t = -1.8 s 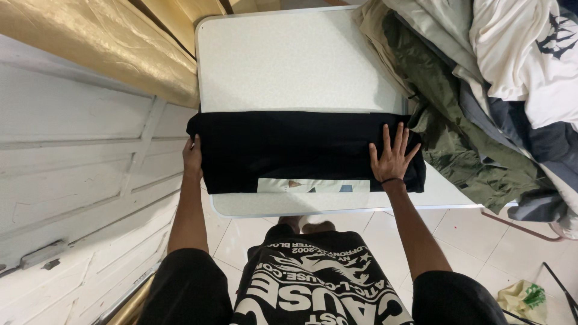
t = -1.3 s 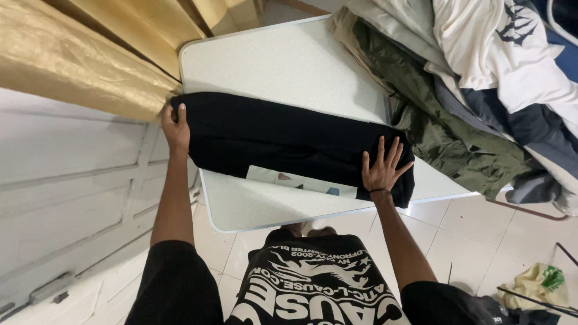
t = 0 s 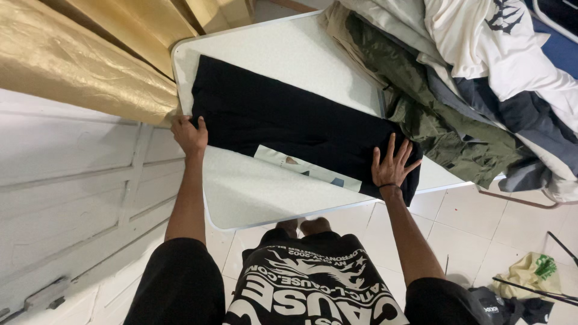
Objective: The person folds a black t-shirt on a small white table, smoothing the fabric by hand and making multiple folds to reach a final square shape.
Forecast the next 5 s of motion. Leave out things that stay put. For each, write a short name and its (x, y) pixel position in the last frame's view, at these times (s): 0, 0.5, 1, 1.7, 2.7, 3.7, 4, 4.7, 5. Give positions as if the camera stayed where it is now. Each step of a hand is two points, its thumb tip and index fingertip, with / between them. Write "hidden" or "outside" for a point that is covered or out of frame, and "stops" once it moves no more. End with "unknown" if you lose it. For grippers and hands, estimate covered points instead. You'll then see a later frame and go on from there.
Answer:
left hand: (202, 118)/(188, 116) (176, 111)/(166, 103) (281, 142)/(290, 127) (295, 123)/(294, 117) (242, 118)/(238, 106) (201, 96)/(192, 90) (207, 124)/(189, 114) (197, 121)/(184, 111) (248, 127)/(247, 115)
right hand: (377, 149)/(394, 135) (362, 155)/(376, 139) (360, 158)/(369, 146) (389, 167)/(393, 163) (334, 149)/(340, 137) (328, 143)/(337, 129) (304, 141)/(314, 123) (333, 165)/(350, 147) (363, 167)/(379, 154)

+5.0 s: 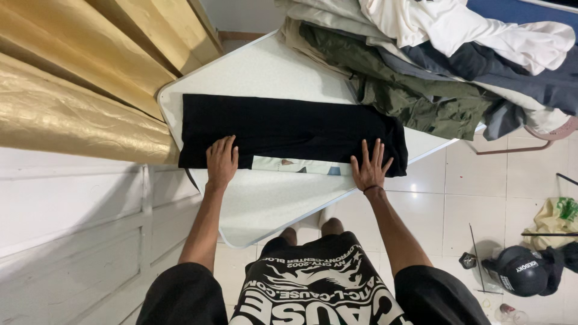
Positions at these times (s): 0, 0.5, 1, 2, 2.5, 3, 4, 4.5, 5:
left hand: (234, 147)/(232, 137) (241, 136)/(241, 133) (242, 130)/(237, 124) (340, 130)/(339, 112) (339, 130)/(337, 112) (300, 134)/(303, 122) (249, 137)/(245, 129) (224, 141)/(211, 126) (280, 146)/(275, 127)
right hand: (353, 158)/(364, 141) (338, 149)/(341, 137) (347, 147)/(355, 136) (397, 106)/(405, 101) (392, 114)/(396, 102) (368, 139)/(372, 120) (319, 160)/(322, 143) (356, 150)/(369, 134) (315, 147)/(322, 129)

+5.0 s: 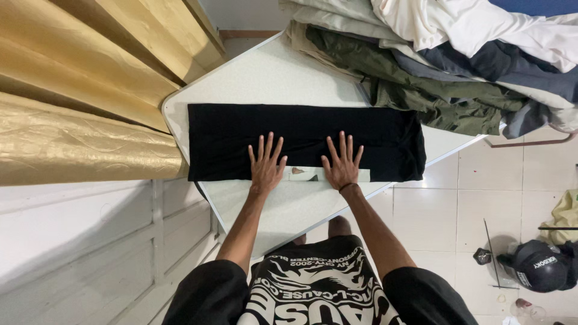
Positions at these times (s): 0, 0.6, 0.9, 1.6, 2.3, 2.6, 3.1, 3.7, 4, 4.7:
left hand: (287, 158)/(281, 138) (222, 151)/(207, 137) (260, 152)/(251, 134) (207, 142)/(189, 130) (214, 123)/(203, 106) (207, 118)/(195, 102) (292, 128)/(289, 108) (301, 128)/(298, 109) (343, 154)/(348, 134) (254, 142)/(241, 126)
right hand: (322, 157)/(329, 138) (388, 157)/(401, 141) (375, 135)/(384, 117) (305, 134)/(315, 114) (289, 132)/(293, 111) (323, 124)/(334, 105) (321, 121)/(327, 102) (375, 125)/(390, 108) (357, 138)/(365, 118) (386, 134)/(396, 116)

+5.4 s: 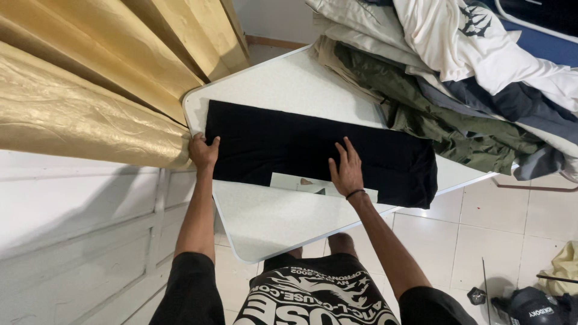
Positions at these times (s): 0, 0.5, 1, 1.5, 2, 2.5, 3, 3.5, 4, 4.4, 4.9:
black t-shirt with a pale printed panel: (319, 155) (318, 158) (316, 158) (332, 161) (339, 158) (345, 158) (345, 156) (341, 157) (312, 155) stops
left hand: (218, 138)/(202, 134) (215, 136)/(205, 133) (219, 133)/(209, 123) (256, 163)/(247, 137) (273, 176)/(279, 165) (307, 186)/(310, 177) (283, 160)/(280, 141) (261, 148)/(255, 144) (238, 192)/(224, 184) (257, 153)/(253, 138) (266, 146)/(267, 142)
right hand: (330, 160)/(338, 144) (283, 168)/(286, 153) (259, 159)/(265, 143) (258, 139)/(262, 137) (274, 136)/(290, 127) (305, 144)/(312, 127) (335, 160)/(353, 145) (340, 164)/(356, 149) (311, 157)/(318, 139) (282, 200)/(292, 188) (290, 192)/(297, 184)

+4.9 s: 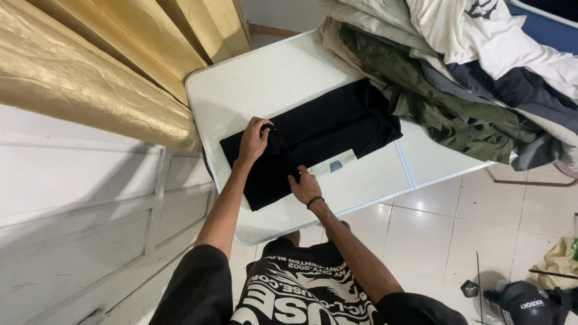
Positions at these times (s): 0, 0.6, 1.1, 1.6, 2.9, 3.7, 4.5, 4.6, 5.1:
left hand: (268, 129)/(270, 124) (273, 151)/(271, 132) (267, 143)/(262, 124) (243, 139)/(237, 131) (227, 140)/(223, 134) (271, 149)/(270, 130) (238, 154)/(228, 137) (230, 151)/(216, 136) (226, 151)/(216, 146)
right hand: (291, 177)/(298, 170) (276, 185)/(279, 162) (283, 182)/(291, 162) (288, 186)/(299, 177) (285, 186)/(286, 184) (264, 197)/(269, 175) (261, 216)/(269, 185) (260, 219)/(265, 189) (252, 219)/(246, 212)

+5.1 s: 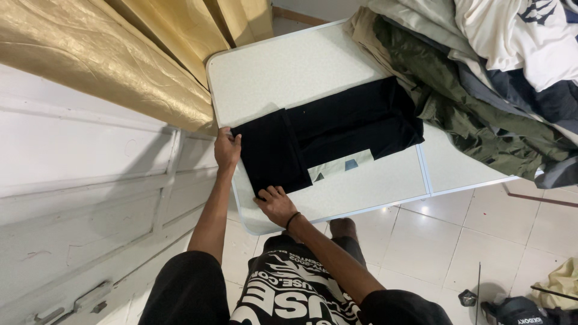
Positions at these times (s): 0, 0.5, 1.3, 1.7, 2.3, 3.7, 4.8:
black t-shirt with a pale printed panel: (327, 138) (327, 137) (338, 130) (366, 118) (358, 119) (322, 131) (324, 132)
left hand: (240, 136)/(230, 130) (251, 142)/(230, 131) (259, 116)/(251, 101) (314, 87)/(311, 86) (326, 99)/(327, 78) (295, 164)/(296, 168) (323, 157)/(317, 140)
right hand: (261, 207)/(255, 199) (292, 181)/(298, 169) (271, 192)/(274, 164) (313, 166)/(322, 145) (352, 153)/(365, 146) (358, 150)/(361, 142) (335, 158)/(336, 138)

